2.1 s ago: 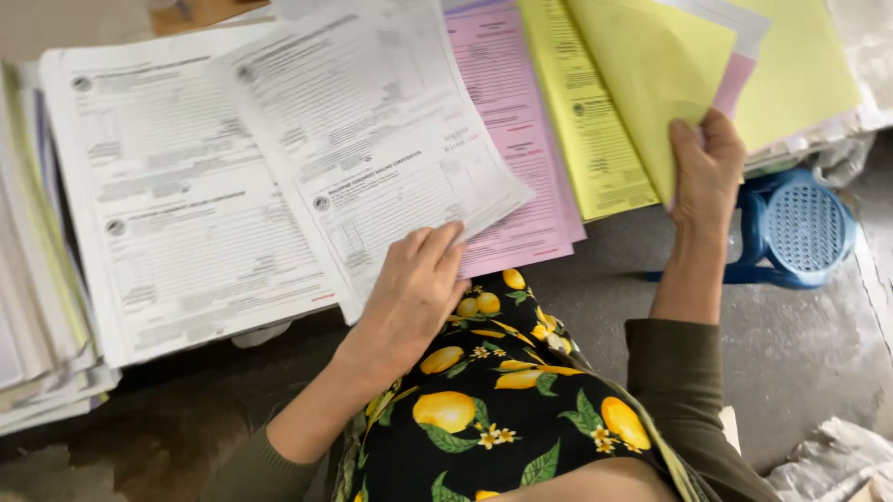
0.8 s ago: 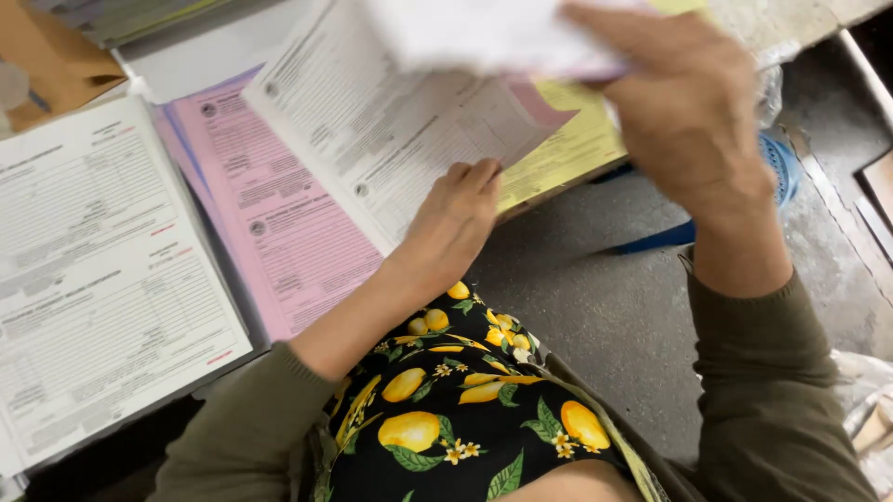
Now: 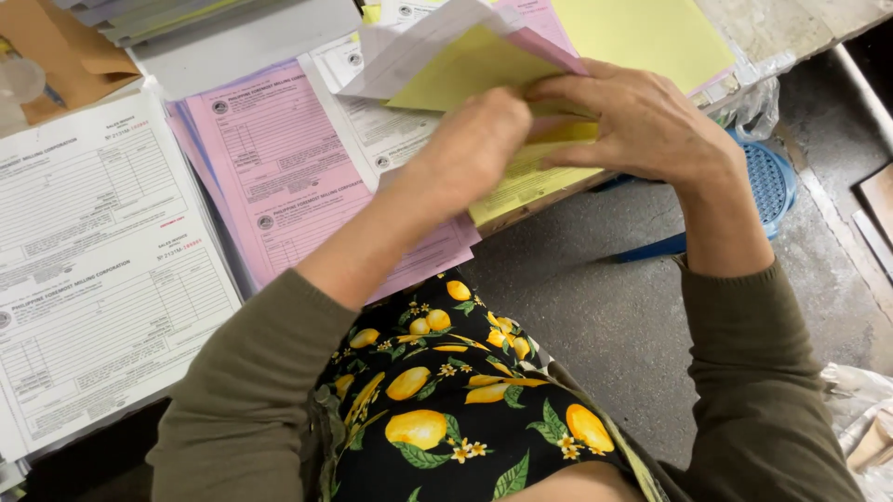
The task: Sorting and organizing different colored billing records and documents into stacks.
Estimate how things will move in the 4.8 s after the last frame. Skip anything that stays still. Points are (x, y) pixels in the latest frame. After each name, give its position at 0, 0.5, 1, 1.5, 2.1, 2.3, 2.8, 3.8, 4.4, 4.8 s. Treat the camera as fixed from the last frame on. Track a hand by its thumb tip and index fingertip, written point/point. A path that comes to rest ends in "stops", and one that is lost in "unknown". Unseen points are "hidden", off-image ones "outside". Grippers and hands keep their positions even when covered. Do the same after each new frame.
bundle of white, pink and yellow forms: (467, 63) (551, 44) (553, 48) (572, 42) (553, 72) (549, 72) (620, 42) (452, 52) (516, 57) (541, 45)
white invoice sheet: (98, 265) (98, 265) (138, 278) outside (347, 181) (312, 156) (346, 107) (364, 111) hidden hidden
white invoice sheet: hidden hidden hidden (93, 253) (93, 253) (93, 253) (93, 253) (93, 253) (54, 289) (27, 267)
left hand: (510, 136)/(510, 136) (202, 367)/(162, 303) (168, 382)/(158, 377) (89, 334)/(41, 309) (376, 288)/(376, 282) (366, 281)/(354, 280) (414, 208)/(449, 175) (495, 158)/(496, 144) (147, 385)/(129, 355) (126, 337)/(95, 325)
right hand: (549, 147)/(539, 93) (613, 108)/(608, 85) (603, 97)/(593, 78) (598, 98)/(612, 63) (560, 105)/(565, 80) (557, 105)/(563, 79) (681, 10)/(665, 35) (524, 157)/(524, 139) (561, 119)/(562, 84) (576, 115)/(574, 89)

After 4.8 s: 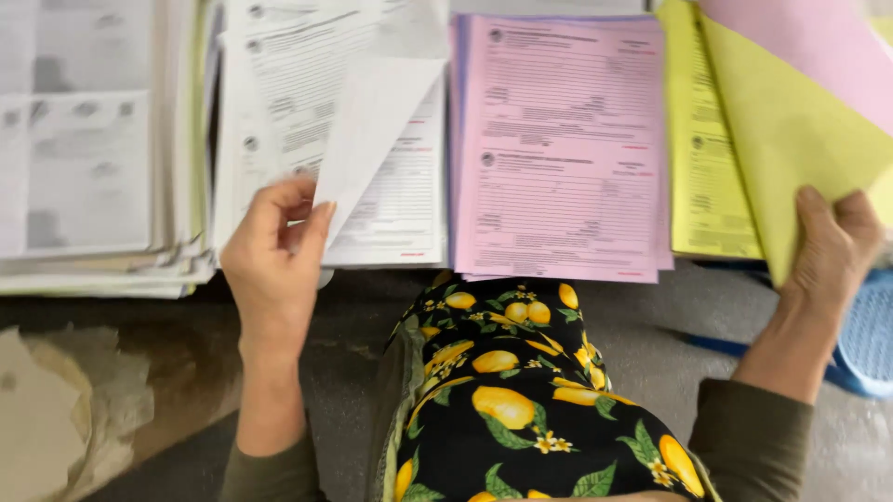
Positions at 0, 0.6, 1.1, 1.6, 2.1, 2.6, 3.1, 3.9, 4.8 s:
bundle of white, pink and yellow forms: (806, 112) (794, 147) (786, 140) (784, 133) (823, 140) (812, 85) (724, 97) (750, 32) (525, 184)
white invoice sheet: (342, 112) (607, 138) (579, 107) (580, 81) (612, 123) (637, 156) (598, 123) hidden hidden
pink invoice sheet: (561, 146) (561, 146) (613, 188) (590, 168) (632, 36) (538, 106) (530, 88) hidden hidden
left hand: (334, 208)/(319, 185) (544, 277)/(555, 260) (521, 226)/(503, 234) (510, 213)/(483, 209) (551, 121)/(533, 15) (628, 252)/(645, 241) (665, 201)/(665, 191) (578, 156)/(572, 126) (404, 120)/(416, 91)
right hand: (803, 194)/(815, 168) (788, 183)/(797, 164) (783, 181)/(792, 160) (780, 178)/(790, 158) (836, 181)/outside (888, 163)/(878, 165) (822, 180)/(790, 157) (857, 116)/(851, 108) (620, 159)/(695, 68)

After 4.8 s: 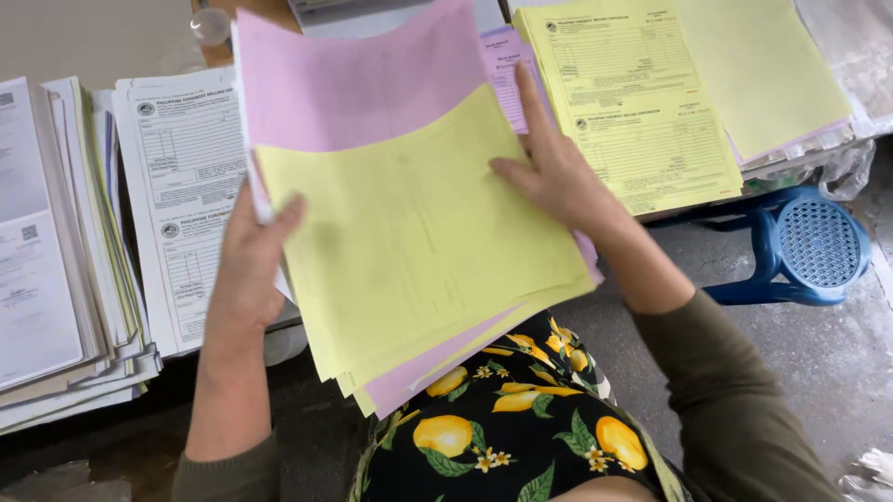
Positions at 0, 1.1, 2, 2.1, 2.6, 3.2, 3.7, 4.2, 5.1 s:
bundle of white, pink and yellow forms: (412, 209) (413, 111) (396, 112) (382, 85) (411, 83) (559, 87) (759, 67) (713, 63) (713, 63)
left hand: (272, 187)/(287, 156) (278, 182)/(134, 53) (257, 131)/(223, 109) (265, 145)/(176, 65) (281, 140)/(259, 117) (143, 122)/(142, 80) (190, 70)/(196, 76) (206, 69)/(202, 72) (157, 84)/(139, 50)
right hand: (494, 162)/(528, 67) (569, 95)/(632, 7) (544, 61)/(595, 3) (561, 54)/outside (558, 103)/(564, 89) (679, 79)/(703, 44) (827, 113)/(823, 94) (479, 271)/(435, 248) (212, 70)/(203, 73)

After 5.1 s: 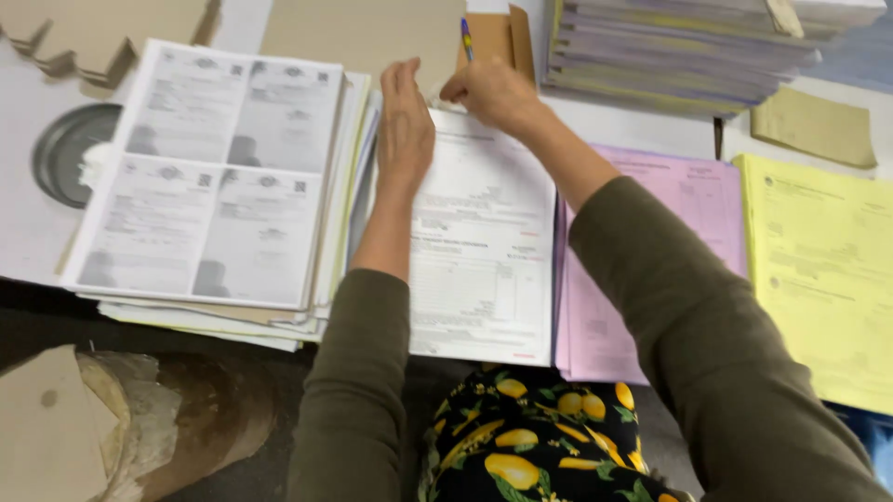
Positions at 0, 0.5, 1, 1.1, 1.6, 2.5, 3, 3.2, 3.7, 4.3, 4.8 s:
bundle of white, pink and yellow forms: hidden hidden hidden hidden hidden hidden hidden hidden hidden (708, 275) (761, 266)
white invoice sheet: (481, 237) (481, 237) (481, 237) (481, 237) (481, 237) (481, 237) (481, 237) (462, 216) (443, 223) hidden hidden
left hand: (412, 91)/(415, 61) (407, 102)/(407, 62) (411, 107)/(404, 55) (408, 96)/(401, 47) (411, 59)/(404, 42) (354, 73)/(342, 88) unknown
right hand: (452, 95)/(441, 94) (420, 87)/(435, 83) (414, 77)/(428, 74) (416, 76)/(429, 71) (418, 59)/(419, 50) (568, 69)/(589, 95) (456, 326)/(468, 289) (464, 336)/(461, 313) (508, 242)/(506, 228) (643, 375)/(637, 354) (817, 311)/(864, 293)

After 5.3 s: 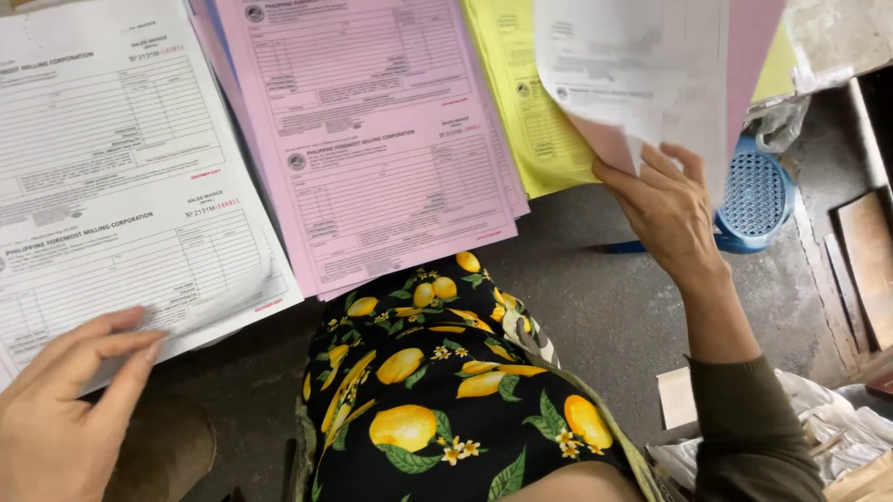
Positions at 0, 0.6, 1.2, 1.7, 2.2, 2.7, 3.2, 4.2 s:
bundle of white, pink and yellow forms: (649, 77) (452, 63) (180, 141) (457, 120) (467, 146) (701, 99) (602, 87) (386, 121)
white invoice sheet: (119, 188) (110, 202) (132, 142) hidden hidden hidden hidden hidden
white invoice sheet: hidden hidden (142, 247) (133, 194) (124, 168) (222, 154) (335, 137) hidden
left hand: (152, 352)/(151, 343) (199, 328)/(189, 309) (221, 353)/(180, 298) (164, 344)/(150, 337) (65, 314)/(15, 305) (318, 276)/(330, 246) (371, 274)/(369, 267) (327, 310)/(298, 280)
right hand: (608, 193)/(603, 171) (442, 168)/(412, 139) (276, 148)/(224, 44) (472, 276)/(484, 251) (504, 240)/(507, 227) (645, 178)/(670, 136) (600, 192)/(599, 188) (425, 234)/(402, 213)

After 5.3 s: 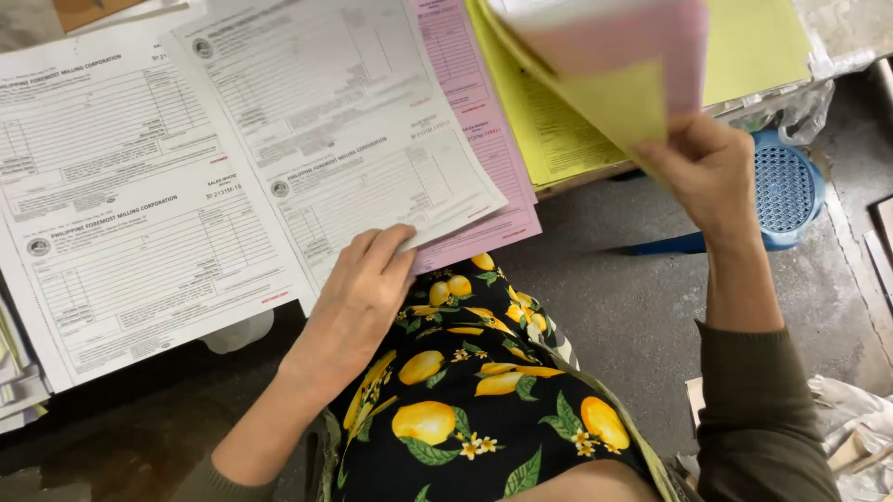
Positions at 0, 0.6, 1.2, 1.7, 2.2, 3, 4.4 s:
bundle of white, pink and yellow forms: (607, 70) (413, 83) outside (591, 58) (603, 39) (398, 119) (280, 88)
white invoice sheet: (342, 132) (391, 216) hidden hidden hidden hidden hidden
left hand: (406, 280)/(409, 249) (400, 294)/(396, 279) (456, 254)/(441, 196) (444, 246)/(423, 191) (182, 297)/(153, 255) (154, 66)/(154, 29) (133, 206)/outside
right hand: (647, 140)/(649, 136) (458, 193)/(436, 180) (694, 62)/(693, 20) (618, 174)/(615, 163) (661, 102)/(653, 105) outside (483, 89)/(512, 8)

